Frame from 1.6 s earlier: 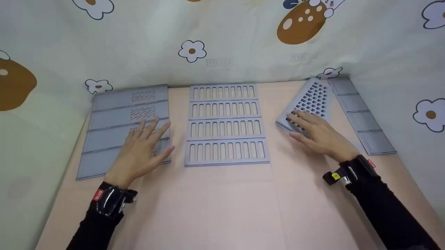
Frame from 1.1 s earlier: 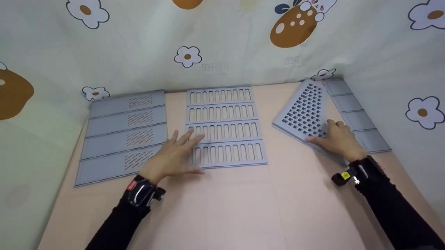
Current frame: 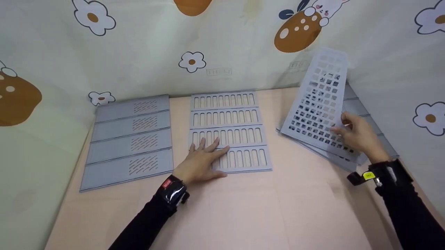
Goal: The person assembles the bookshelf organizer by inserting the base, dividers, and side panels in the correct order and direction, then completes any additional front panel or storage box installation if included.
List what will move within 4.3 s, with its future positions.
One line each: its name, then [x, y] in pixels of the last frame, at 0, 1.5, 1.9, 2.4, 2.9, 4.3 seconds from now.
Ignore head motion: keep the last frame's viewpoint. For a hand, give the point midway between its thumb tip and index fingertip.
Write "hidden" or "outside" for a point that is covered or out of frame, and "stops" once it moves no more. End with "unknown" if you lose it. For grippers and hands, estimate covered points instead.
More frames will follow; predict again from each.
gray slotted base panel: [228, 129] [230, 144] [233, 147] [234, 150] hidden hidden
gray L-shaped lattice divider: [316, 115] [300, 89] [292, 85] [287, 85] [285, 85] [279, 84]
left hand: [226, 163] [228, 183] [229, 187] [231, 190] unknown
right hand: [331, 129] [313, 101] [305, 94] [303, 94] [301, 93] [296, 92]

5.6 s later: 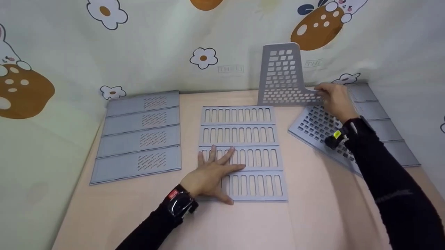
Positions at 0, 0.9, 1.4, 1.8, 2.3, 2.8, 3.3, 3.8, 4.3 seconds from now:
gray L-shaped lattice divider: [282, 83] [277, 83] [249, 83] [249, 81] [247, 82] [226, 83] [218, 84] stops
right hand: [315, 93] [317, 94] [290, 96] [292, 96] [292, 95] [273, 97] [260, 96] stops

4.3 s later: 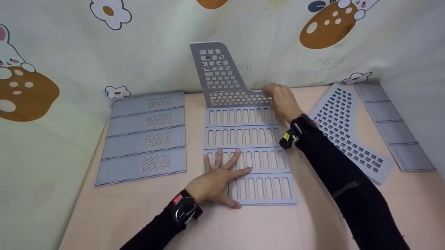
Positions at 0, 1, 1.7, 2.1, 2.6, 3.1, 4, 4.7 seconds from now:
gray L-shaped lattice divider: [223, 84] [211, 53] stops
gray L-shaped lattice divider: [337, 119] hidden [333, 117] [323, 97] [309, 99] [309, 100] [255, 102] [237, 103]

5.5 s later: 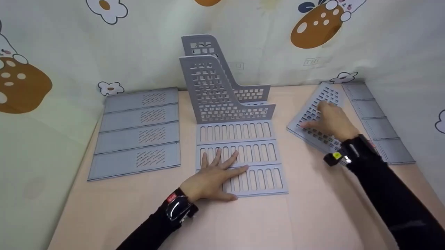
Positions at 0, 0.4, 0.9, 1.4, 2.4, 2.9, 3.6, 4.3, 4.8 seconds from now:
gray L-shaped lattice divider: [318, 116] [322, 120] [320, 107] [306, 114] [223, 126] [220, 121] [218, 122] [218, 109] [218, 109]
gray L-shaped lattice divider: hidden hidden [320, 122] [320, 122] [320, 122] [320, 122] [320, 122] [320, 120] [323, 110]
right hand: [304, 119] [329, 137] [327, 118] [315, 119] [238, 129] [232, 127] [235, 129] [331, 143] [332, 131]

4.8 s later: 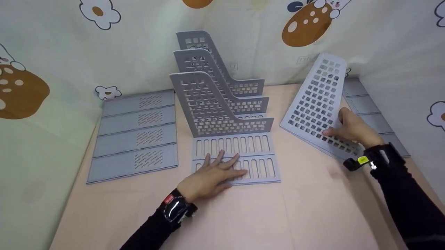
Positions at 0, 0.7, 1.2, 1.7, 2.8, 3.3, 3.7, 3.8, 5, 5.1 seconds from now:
gray slotted base panel: [234, 142] [233, 143] [233, 142] [239, 165] [249, 163] [250, 154] [250, 152] [249, 153] [245, 153] [245, 153]
gray L-shaped lattice divider: [198, 43] [198, 43] [198, 43] [198, 43] [198, 43] [213, 35] [213, 31] stops
gray L-shaped lattice divider: [199, 63] [199, 63] [199, 63] [199, 63] [199, 63] [213, 54] [212, 49] stops
gray L-shaped lattice divider: [208, 112] [208, 112] [208, 112] [208, 112] [208, 112] [214, 78] [214, 73] stops
gray L-shaped lattice divider: [316, 108] [306, 120] [301, 127] [241, 136] [212, 137] [223, 128] [219, 128] stops
gray L-shaped lattice divider: hidden [345, 156] [345, 156] [345, 156] hidden [321, 117] [334, 102] [339, 100] [321, 139] [322, 138]
left hand: [237, 181] [238, 185] [236, 185] [234, 187] [237, 182] [241, 173] [235, 169] [231, 169] [213, 167] [213, 167]
right hand: [326, 128] [319, 133] [313, 138] [261, 148] unknown

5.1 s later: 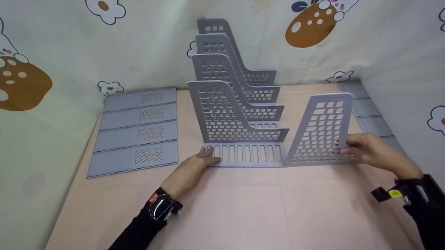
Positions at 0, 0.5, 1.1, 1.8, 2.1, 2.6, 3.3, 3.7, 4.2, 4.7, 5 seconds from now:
gray slotted base panel: [245, 151] [245, 151] [233, 152] [264, 126] [265, 126] [265, 148] [265, 148] [269, 148] [323, 104] [336, 91] [334, 92]
gray L-shaped lattice divider: [217, 28] [217, 28] [217, 28] [217, 28] [217, 28] [217, 28] [217, 28] [217, 28] [244, 65] [264, 81] [263, 81]
gray L-shaped lattice divider: [216, 47] [216, 47] [216, 47] [216, 47] [216, 47] [216, 47] [216, 47] [216, 47] [245, 84] [268, 102] [267, 102]
gray L-shaped lattice divider: [216, 70] [216, 70] [216, 70] [216, 70] [216, 70] [216, 70] [216, 70] [213, 74] [243, 107] [272, 124] [271, 124]
gray L-shaped lattice divider: [223, 119] [223, 119] [223, 119] [223, 119] [223, 119] [223, 119] [223, 119] [203, 109] [226, 135] [272, 144] [269, 147]
gray L-shaped lattice divider: [322, 138] [324, 140] [276, 143] [229, 146] [220, 148] [219, 147] [219, 148] [213, 150] [241, 165] [290, 180] [288, 180]
left hand: [213, 164] [213, 164] [210, 163] [201, 156] [201, 149] [208, 159] [209, 163] [212, 165] [218, 162] [219, 186] [218, 186]
right hand: [335, 154] [333, 154] [292, 155] [246, 156] [238, 157] [283, 148] [289, 146] [283, 145] [326, 130] [352, 119] [340, 115]

